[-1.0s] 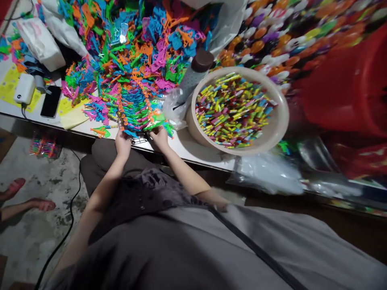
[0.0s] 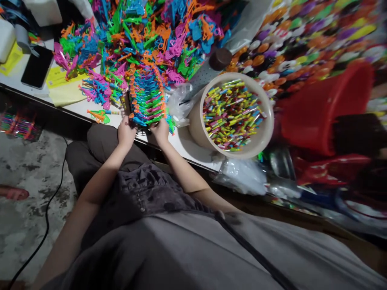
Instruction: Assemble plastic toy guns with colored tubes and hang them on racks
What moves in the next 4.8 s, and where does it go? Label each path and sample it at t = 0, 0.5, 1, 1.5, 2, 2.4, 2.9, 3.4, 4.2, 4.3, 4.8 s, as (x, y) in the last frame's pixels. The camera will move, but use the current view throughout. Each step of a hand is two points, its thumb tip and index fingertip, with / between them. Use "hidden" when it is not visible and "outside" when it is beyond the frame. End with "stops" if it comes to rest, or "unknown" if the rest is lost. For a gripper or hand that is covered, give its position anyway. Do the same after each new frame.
blue toy gun with orange tip: (140, 122) (138, 124) (150, 121) (151, 115) (147, 114) (148, 113) (149, 117) (149, 117) hidden hidden hidden
green toy gun: (155, 118) (169, 112) (169, 112) (169, 112) (169, 112) (169, 112) hidden hidden hidden hidden hidden
green and orange toy gun: (100, 116) (100, 116) (100, 116) (100, 116) (100, 116) (100, 116) (98, 107) (100, 109) (126, 142) (126, 141) (134, 136)
blue and green toy gun: (171, 123) (171, 123) (171, 123) (171, 123) (171, 123) (171, 123) (173, 121) (177, 118) (183, 116) stops
black rack of toy guns: (145, 100) (145, 100) (156, 98) (158, 91) (152, 88) (150, 92) (152, 97) stops
left hand: (135, 124)/(134, 118) (140, 128)/(135, 124) (147, 126)/(145, 122) (147, 121)/(143, 118) (143, 120)/(139, 116) (143, 120)/(140, 117) (106, 113)/(102, 104) (105, 112)/(100, 107) (130, 147)/(130, 141) (130, 147)/(129, 141) (139, 150)/(137, 135)
right hand: (150, 124)/(151, 120) (165, 128)/(165, 124) (163, 129)/(161, 123) (162, 124)/(160, 121) (156, 117)/(156, 116) (154, 117)/(154, 116) (162, 118)/(159, 113) (175, 120)/(175, 118) (174, 127)/(174, 126) (176, 126)/(175, 124) (179, 130)/(179, 129)

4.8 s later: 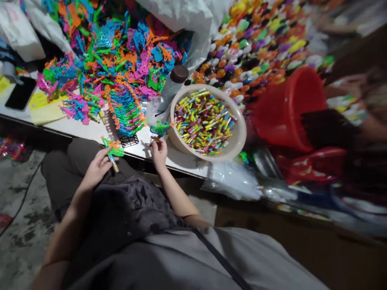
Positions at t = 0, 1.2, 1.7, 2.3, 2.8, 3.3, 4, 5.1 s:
green and orange toy gun: (113, 149) (120, 136) (125, 137) (124, 140) (131, 139) (143, 139) (141, 140) (116, 134)
blue and green toy gun: (161, 128) (143, 134) (139, 136) (140, 141) (147, 137) (163, 133) (159, 134) (128, 135)
black rack of toy guns: (125, 114) (125, 114) (125, 114) (125, 114) (125, 114) (136, 123) (134, 120) (122, 110)
left hand: (113, 162)/(113, 147) (123, 140)/(119, 139) (122, 140)/(119, 138) (119, 142)/(117, 140) (127, 140)/(122, 139) (126, 144)/(128, 140) (130, 145)/(132, 141) (114, 135)/(111, 128)
right hand: (155, 140)/(156, 139) (139, 140)/(142, 138) (137, 139)/(135, 135) (136, 145)/(136, 142) (141, 140)/(142, 140) (140, 147)/(142, 145) (137, 146)/(140, 147) (133, 139)/(133, 136)

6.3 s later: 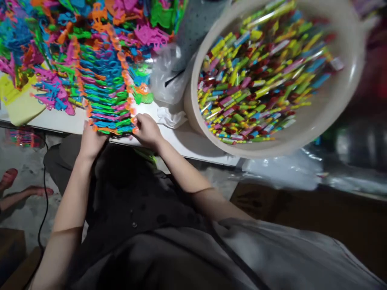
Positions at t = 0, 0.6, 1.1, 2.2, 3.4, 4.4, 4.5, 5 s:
pink and blue toy gun bunch: hidden hidden hidden hidden (50, 124) (105, 168) (131, 172) (148, 132)
pink toy gun: hidden (48, 105) (28, 120) (41, 100) outside (32, 88) (30, 89) hidden
left hand: (109, 131)/(108, 123) (83, 106)/(82, 96) (54, 136)/(55, 133) (54, 129)/(54, 120) (46, 129)/(43, 128) (38, 96)/(36, 101) (37, 98)/(33, 102) (106, 140)/(98, 141)
right hand: (133, 128)/(132, 125) (117, 174)/(122, 176) (94, 164)/(100, 170) (42, 117)/(49, 124) (68, 125)/(62, 142) (103, 188)/(107, 180) (118, 180)/(122, 173) (133, 136)/(140, 132)

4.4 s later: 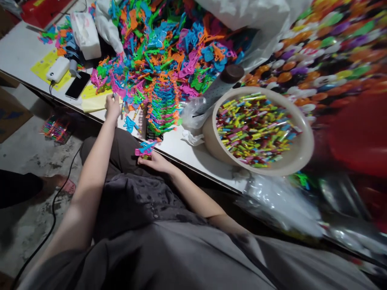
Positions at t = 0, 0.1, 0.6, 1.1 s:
pink and blue toy gun bunch: (146, 147) (164, 158) (181, 137) (175, 136)
blue toy gun with orange tip: hidden hidden (138, 128) (152, 133)
left hand: (116, 92)/(112, 95) (116, 93)/(112, 94) (147, 133)/(143, 130) (149, 134)/(148, 129)
right hand: (139, 162)/(141, 160) (152, 161)/(155, 158) (168, 137)/(173, 137) (167, 137)/(170, 137)

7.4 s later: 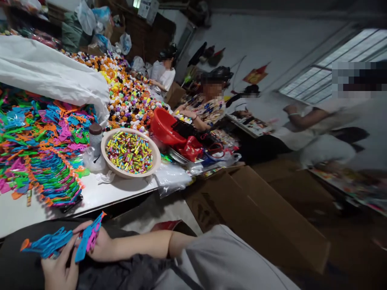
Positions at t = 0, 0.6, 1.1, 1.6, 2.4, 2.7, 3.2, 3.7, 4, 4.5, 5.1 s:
pink and blue toy gun bunch: (90, 237) (109, 206) (99, 193) (99, 195) (98, 194) (98, 195) (98, 195) (100, 193) (100, 193) (96, 195) (104, 190)
blue toy gun with orange tip: (48, 243) (47, 243) (57, 210) (78, 219) (77, 209) (78, 215) (78, 210) (81, 206) (84, 206) (79, 204) (93, 199)
left hand: (75, 251)/(80, 237) (47, 260)/(37, 259) (60, 217)/(54, 215) (68, 226)/(67, 221) (77, 213)/(73, 212) (78, 215)/(74, 214) (78, 211)/(74, 208) (79, 211)/(73, 205) (80, 212)/(76, 206) (78, 208)/(73, 206) (93, 204)/(88, 204)
right hand: (74, 251)/(75, 236) (98, 206)/(101, 200) (91, 200)/(95, 196) (96, 196)/(98, 195) (96, 198)/(97, 198) (96, 197)/(96, 197) (93, 197)/(97, 198) (95, 196)/(98, 198) (96, 196)/(98, 198) (91, 196)/(92, 195) (100, 190)/(99, 185)

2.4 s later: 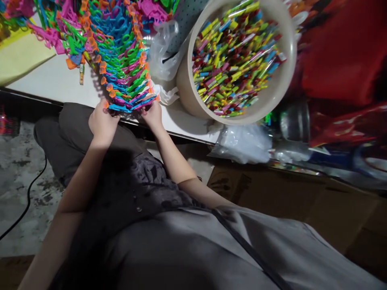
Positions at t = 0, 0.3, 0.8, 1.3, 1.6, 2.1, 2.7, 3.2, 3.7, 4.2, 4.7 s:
pink and blue toy gun bunch: (144, 102) (143, 103) (143, 104) (146, 102) (146, 102) (142, 102) (153, 101) (147, 98) hidden hidden hidden
blue toy gun with orange tip: (119, 108) (118, 114) (120, 109) (123, 107) (126, 108) (121, 103) (138, 106) (138, 103) hidden hidden hidden
black rack of toy guns: (118, 58) (118, 58) (118, 58) (118, 58) (118, 58) (118, 58) (118, 58) (132, 63) (129, 75) (126, 80) (121, 80)
left hand: (118, 112)/(114, 108) (118, 114)/(114, 111) (119, 110)/(116, 105) (119, 111)/(115, 102) (121, 113)/(118, 104) (120, 108)/(115, 102) (135, 111)/(131, 108) (137, 109)/(131, 109) (138, 118)/(135, 118) (141, 121)/(140, 120) (143, 122)/(139, 115)
right hand: (139, 106)/(141, 106) (140, 105)/(140, 105) (137, 103)/(140, 106) (139, 103)/(141, 107) (140, 104)/(141, 107) (136, 100)/(137, 100) (148, 99)/(149, 91) (145, 109)/(146, 107) (141, 118)/(142, 121) (148, 121)/(146, 125) unknown

